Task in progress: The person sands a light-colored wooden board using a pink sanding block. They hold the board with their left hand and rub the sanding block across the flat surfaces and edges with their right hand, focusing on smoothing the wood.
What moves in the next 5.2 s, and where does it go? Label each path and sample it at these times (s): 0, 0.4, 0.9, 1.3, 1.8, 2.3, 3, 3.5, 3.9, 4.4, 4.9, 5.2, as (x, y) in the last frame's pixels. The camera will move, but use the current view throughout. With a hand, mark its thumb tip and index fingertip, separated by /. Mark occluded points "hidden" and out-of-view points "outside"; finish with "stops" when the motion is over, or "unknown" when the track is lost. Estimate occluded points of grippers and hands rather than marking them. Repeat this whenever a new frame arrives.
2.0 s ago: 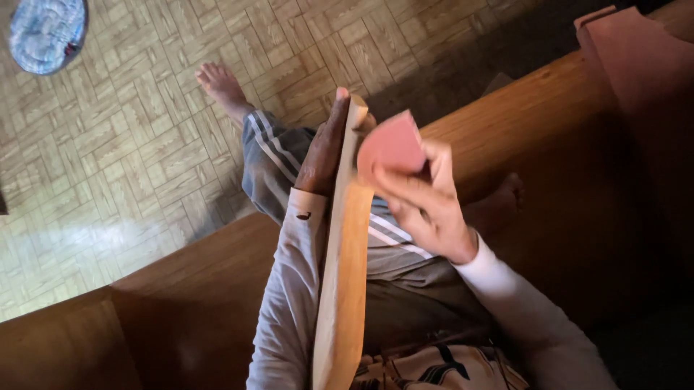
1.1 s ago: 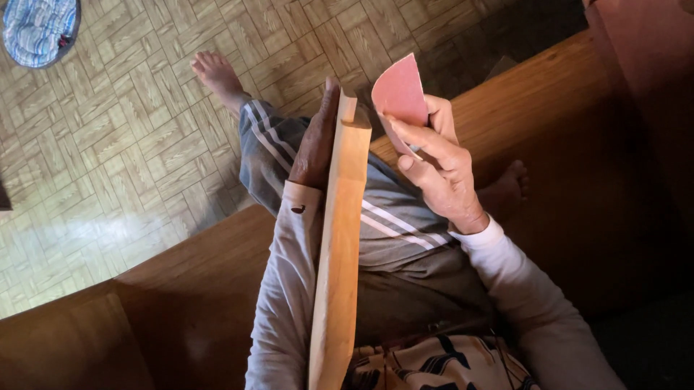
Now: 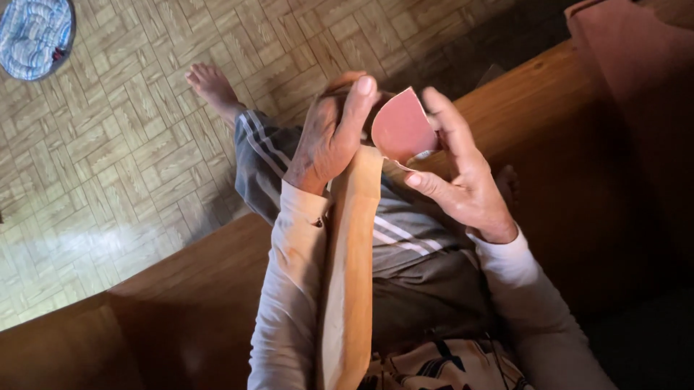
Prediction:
light wooden board: (351, 258) (355, 259) (336, 253) (313, 259) (307, 258) (305, 259) (310, 259) (310, 256) (310, 257) (301, 255) (304, 259) (302, 263)
pink sandpaper: (403, 129) (408, 136) (382, 121) (355, 140) (355, 171) (329, 159) (332, 155) (331, 138) (347, 143) (348, 168) (316, 139) (326, 146)
left hand: (367, 85)/(366, 116) (368, 91)/(381, 121) (359, 75)/(333, 119) (335, 70)/(324, 123) (333, 73)/(325, 127) (334, 75)/(322, 128) (338, 78)/(328, 130) (331, 88)/(340, 108) (335, 77)/(324, 128) (324, 80)/(318, 134) stops
right hand: (407, 175)/(425, 100) (414, 183)/(426, 111) (396, 157)/(405, 105) (373, 170)/(376, 130) (370, 198)/(375, 155) (352, 185)/(352, 148) (354, 180)/(361, 144) (354, 175)/(362, 131) (364, 177)/(372, 137) (363, 192)/(370, 153) (337, 176)/(346, 132) (344, 175)/(348, 132)

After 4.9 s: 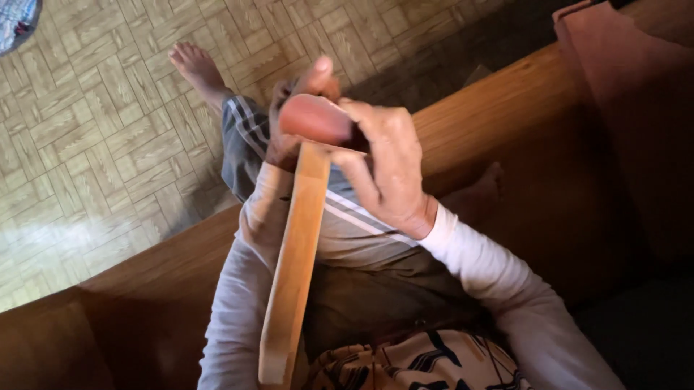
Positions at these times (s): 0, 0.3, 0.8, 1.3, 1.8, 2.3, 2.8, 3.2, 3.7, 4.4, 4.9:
light wooden board: (298, 247) (296, 252) (290, 251) (292, 253) (291, 253) (283, 249) (289, 252) (289, 247) (292, 249) (289, 250) (285, 252)
pink sandpaper: (317, 121) (327, 128) (393, 137) (352, 149) (336, 122) (346, 155) (336, 171) (333, 178) (319, 129) (309, 137) (307, 164)
left hand: (324, 63)/(317, 109) (324, 62)/(315, 113) (319, 66)/(312, 125) (317, 67)/(308, 124) (319, 70)/(326, 113) (306, 66)/(304, 121) (311, 71)/(308, 127) (312, 70)/(309, 126) (312, 70)/(297, 116) (309, 72)/(304, 123) (308, 87)/(300, 115)
right hand: (337, 160)/(348, 115) (345, 160)/(350, 115) (400, 171)/(414, 124) (367, 175)/(374, 132) (355, 156)/(360, 114) (368, 180)/(369, 140) (354, 193)/(361, 155) (350, 192)/(355, 160) (343, 158)/(345, 125) (336, 170)/(336, 131) (330, 191)/(335, 150)

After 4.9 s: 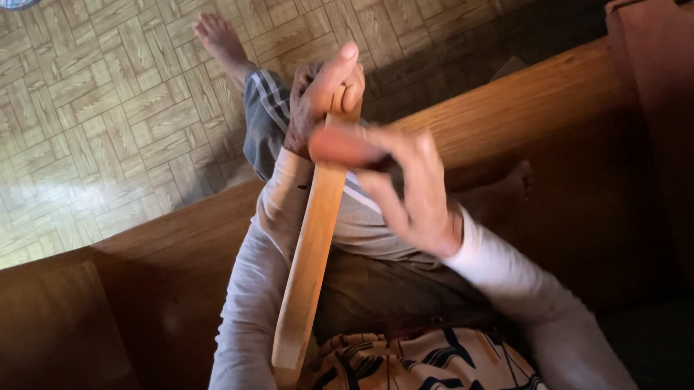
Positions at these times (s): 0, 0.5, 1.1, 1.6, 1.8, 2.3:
light wooden board: (313, 236) (312, 238) (311, 239) (309, 245) (319, 249) (367, 326)
pink sandpaper: (345, 146) (345, 120) (338, 138) (412, 35) (387, 32) (508, 24)
left hand: (353, 63)/(341, 93) (351, 81)/(339, 75) (347, 59)/(336, 110) (340, 61)/(337, 121) (344, 78)/(344, 133) (559, 151)/(459, 206)
right hand: (367, 177)/(376, 133) (369, 157)/(377, 114) (365, 164)/(368, 125) (407, 59)/(424, 4) (393, 40)/(400, 5) (527, 77)/(455, 45)

